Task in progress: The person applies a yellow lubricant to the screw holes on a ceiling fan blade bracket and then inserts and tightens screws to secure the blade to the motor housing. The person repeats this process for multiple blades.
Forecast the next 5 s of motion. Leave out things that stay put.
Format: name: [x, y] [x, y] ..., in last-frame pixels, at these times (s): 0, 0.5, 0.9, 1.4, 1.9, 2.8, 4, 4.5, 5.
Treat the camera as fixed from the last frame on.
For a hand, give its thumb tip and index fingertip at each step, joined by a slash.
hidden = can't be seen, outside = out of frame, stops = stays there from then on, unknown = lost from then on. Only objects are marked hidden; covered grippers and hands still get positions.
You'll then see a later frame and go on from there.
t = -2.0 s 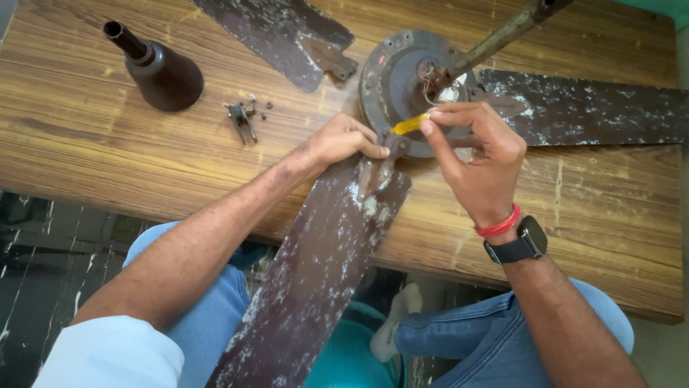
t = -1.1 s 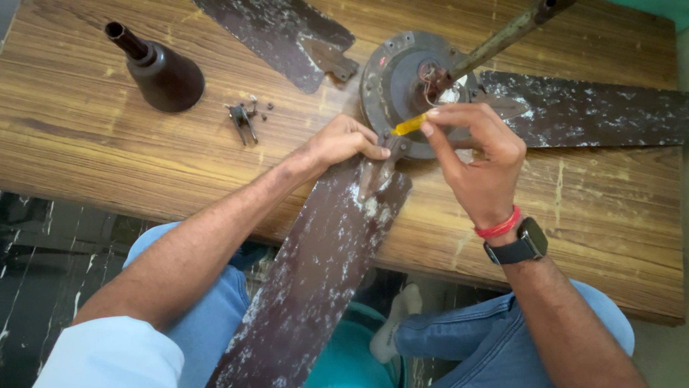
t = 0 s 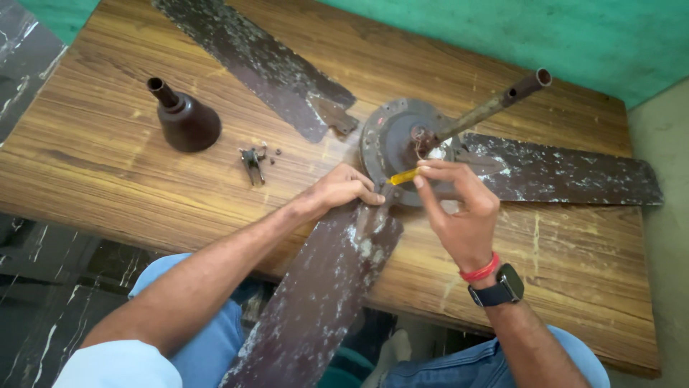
yellow screwdriver: [405, 177] [403, 177] [404, 177] [400, 180] [400, 183] [401, 191] [447, 238] [440, 243] [432, 254]
right hand: [419, 177]/[424, 167] [419, 179]/[422, 169] [417, 180]/[420, 160] [413, 185]/[411, 167] [412, 185]/[415, 172] [416, 192]/[423, 186] [468, 238]/[473, 229] [466, 243]/[464, 235] [460, 248]/[455, 245]

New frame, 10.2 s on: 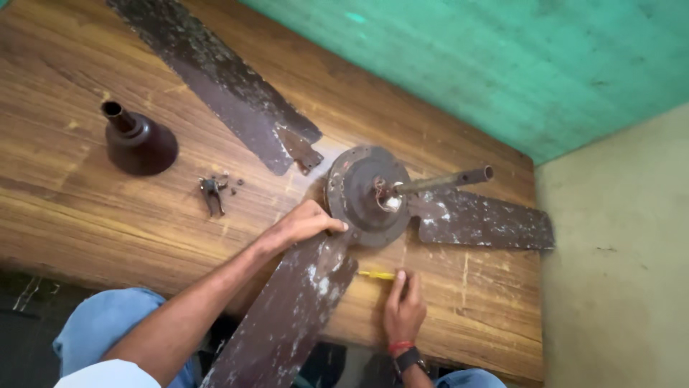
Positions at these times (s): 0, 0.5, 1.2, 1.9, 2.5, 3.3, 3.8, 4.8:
yellow screwdriver: [379, 275] [378, 273] [430, 239] [458, 208] [446, 224] [437, 222] [436, 222] [404, 249]
left hand: [341, 227]/[334, 234] [339, 223]/[335, 226] [338, 224]/[329, 230] [341, 225]/[330, 238] [330, 194]/[315, 221] [236, 169]/[241, 164] [238, 158]/[238, 150] [368, 234]/[370, 225]
right hand: [402, 274]/[400, 272] [401, 273]/[398, 268] [456, 242]/[453, 231] [459, 208]/[469, 197] [455, 214]/[452, 213] [432, 215]/[423, 213] [432, 213]/[421, 212] [376, 238]/[383, 222]

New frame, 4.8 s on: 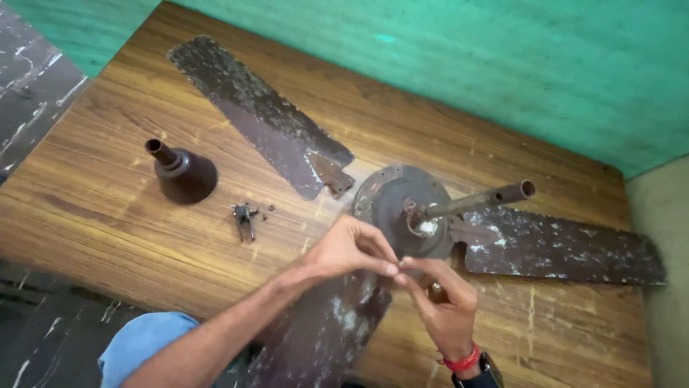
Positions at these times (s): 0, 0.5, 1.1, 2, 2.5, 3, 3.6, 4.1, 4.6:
yellow screwdriver: [435, 290] [437, 290] [461, 282] [464, 275] [463, 276] [464, 259] [459, 241] [460, 243] hidden
worn brown fan blade: [262, 116] [262, 116] [250, 114] [248, 111] [250, 106] [275, 85] [295, 98] [300, 97] [303, 98]
ceiling fan motor with downrod and blades: [405, 214] [405, 214] [405, 214] [405, 214] [405, 214] [405, 214] [393, 228] [396, 226] [392, 236]
small screw: [399, 265] [401, 268] [434, 254] [440, 254] [439, 252] hidden hidden hidden hidden
left hand: [391, 271]/[394, 260] [393, 265]/[394, 255] [325, 199]/[327, 193] [323, 174]/[325, 178] [309, 165]/[325, 172] [330, 178]/[330, 174] [335, 175]/[335, 169] [337, 176]/[338, 170] [340, 173]/[340, 169]
right hand: [401, 275]/[408, 258] [407, 277]/[407, 265] [438, 263]/[440, 251] [448, 262]/[447, 252] [445, 261]/[444, 251] [441, 251]/[447, 229] [433, 222]/[438, 205] [436, 221]/[433, 208] [433, 235]/[434, 219]

